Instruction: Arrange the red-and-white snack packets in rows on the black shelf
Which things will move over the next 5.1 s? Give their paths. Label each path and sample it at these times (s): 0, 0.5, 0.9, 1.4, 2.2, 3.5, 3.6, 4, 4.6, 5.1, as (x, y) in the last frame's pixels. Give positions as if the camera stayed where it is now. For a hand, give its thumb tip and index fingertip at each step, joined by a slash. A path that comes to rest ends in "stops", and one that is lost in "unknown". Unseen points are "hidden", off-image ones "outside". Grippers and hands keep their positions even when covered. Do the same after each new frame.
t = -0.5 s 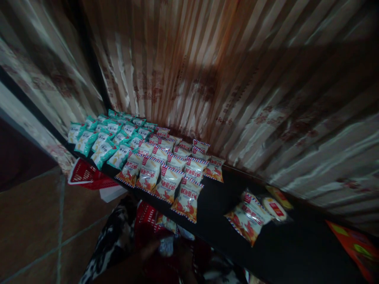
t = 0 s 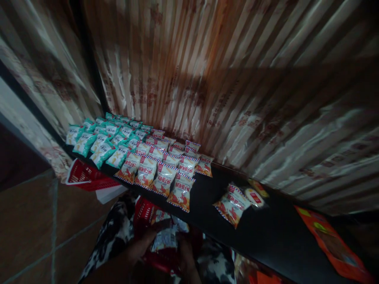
red-and-white snack packet: (165, 240) (167, 244) (173, 246) (175, 251) (176, 247) (184, 244) (186, 244) (192, 242) (191, 241) (205, 242)

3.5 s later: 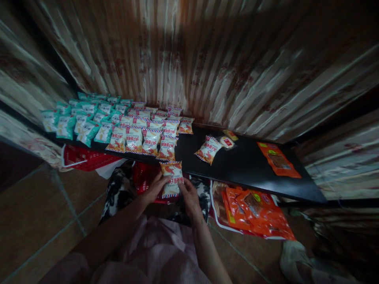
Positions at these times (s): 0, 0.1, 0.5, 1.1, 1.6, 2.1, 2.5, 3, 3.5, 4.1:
red-and-white snack packet: (172, 179) (174, 179) (178, 177) (177, 177) (188, 176) (186, 176) (177, 175) (172, 182) (172, 185) (177, 180)
left hand: (171, 177)/(171, 172) (173, 177)/(172, 171) (178, 179)/(177, 176) (178, 175)/(175, 177) (179, 176)/(175, 172) (181, 180)/(178, 176) (172, 174)/(170, 172) (171, 180)/(172, 172) (171, 173)/(170, 168) (169, 171)/(166, 164)
right hand: (179, 181)/(177, 178) (181, 180)/(180, 177) (185, 180)/(183, 177) (184, 182)/(184, 179) (186, 184)/(191, 179) (181, 185)/(184, 184) (172, 192)/(170, 196) (181, 180)/(182, 175) (176, 189)/(174, 181) (180, 182)/(179, 177)

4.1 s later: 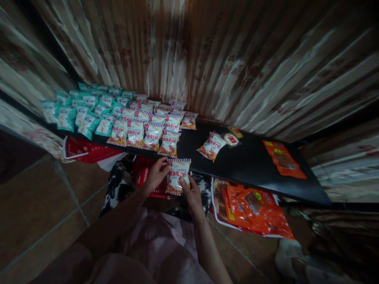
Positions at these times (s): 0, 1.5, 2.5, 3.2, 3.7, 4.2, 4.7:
left hand: (171, 166)/(168, 159) (182, 172)/(178, 166) (171, 167)/(174, 167) (175, 170)/(173, 168) (172, 169)/(171, 167) (178, 172)/(174, 166) (179, 173)/(179, 170)
right hand: (181, 178)/(181, 173) (176, 183)/(181, 171) (181, 181)/(180, 175) (183, 180)/(183, 176) (182, 182)/(182, 176) (183, 183)/(185, 177) (187, 182)/(190, 174)

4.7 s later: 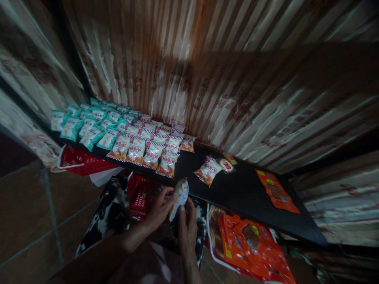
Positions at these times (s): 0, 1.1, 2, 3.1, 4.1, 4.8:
red-and-white snack packet: (179, 198) (183, 196) (178, 192) (186, 169) (194, 159) (193, 154)
left hand: (176, 196)/(176, 192) (176, 197)/(175, 189) (173, 195)/(172, 187) (180, 177)/(179, 168) (190, 167)/(189, 160) (191, 162)/(188, 156)
right hand: (183, 207)/(186, 198) (184, 206)/(190, 197) (180, 201)/(182, 195) (189, 177)/(192, 174) (197, 164)/(202, 161) (196, 158)/(200, 154)

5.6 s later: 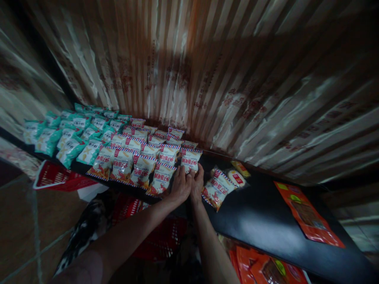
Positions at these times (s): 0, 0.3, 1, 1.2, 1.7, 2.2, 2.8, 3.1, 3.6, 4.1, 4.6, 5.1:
red-and-white snack packet: (218, 189) (218, 189) (218, 189) (218, 189) (218, 189) (218, 189) (220, 187) (214, 193) (202, 204) (193, 214) (188, 221) (183, 226)
left hand: (189, 175)/(184, 167) (189, 176)/(183, 168) (194, 181)/(195, 171) (191, 183)/(190, 172) (193, 183)/(190, 171) (197, 187)/(195, 176) (209, 199)/(208, 192) (202, 203)/(204, 198) (187, 206)/(187, 200) (186, 215)/(182, 216) (183, 218)/(178, 210) (182, 214)/(180, 216)
right hand: (193, 170)/(197, 164) (191, 170)/(195, 164) (191, 172)/(195, 164) (190, 172)/(195, 164) (189, 174)/(194, 165) (194, 178)/(195, 168) (216, 197)/(224, 189) (211, 202)/(217, 192) (198, 215)/(212, 207) (194, 224)/(203, 211) (191, 232)/(190, 220) (188, 232)/(187, 224)

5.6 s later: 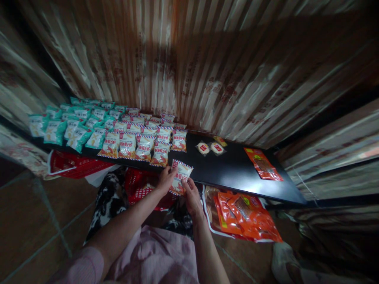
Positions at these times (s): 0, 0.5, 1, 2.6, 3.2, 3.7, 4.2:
red-and-white snack packet: (180, 177) (181, 176) (181, 179) (185, 171) (186, 168) (184, 170) (182, 172)
right hand: (184, 180)/(183, 175) (187, 179)/(183, 175) (188, 176)/(184, 176) (188, 184)/(193, 173) (189, 187)/(187, 173) (188, 189)/(183, 176) (188, 186)/(183, 179)

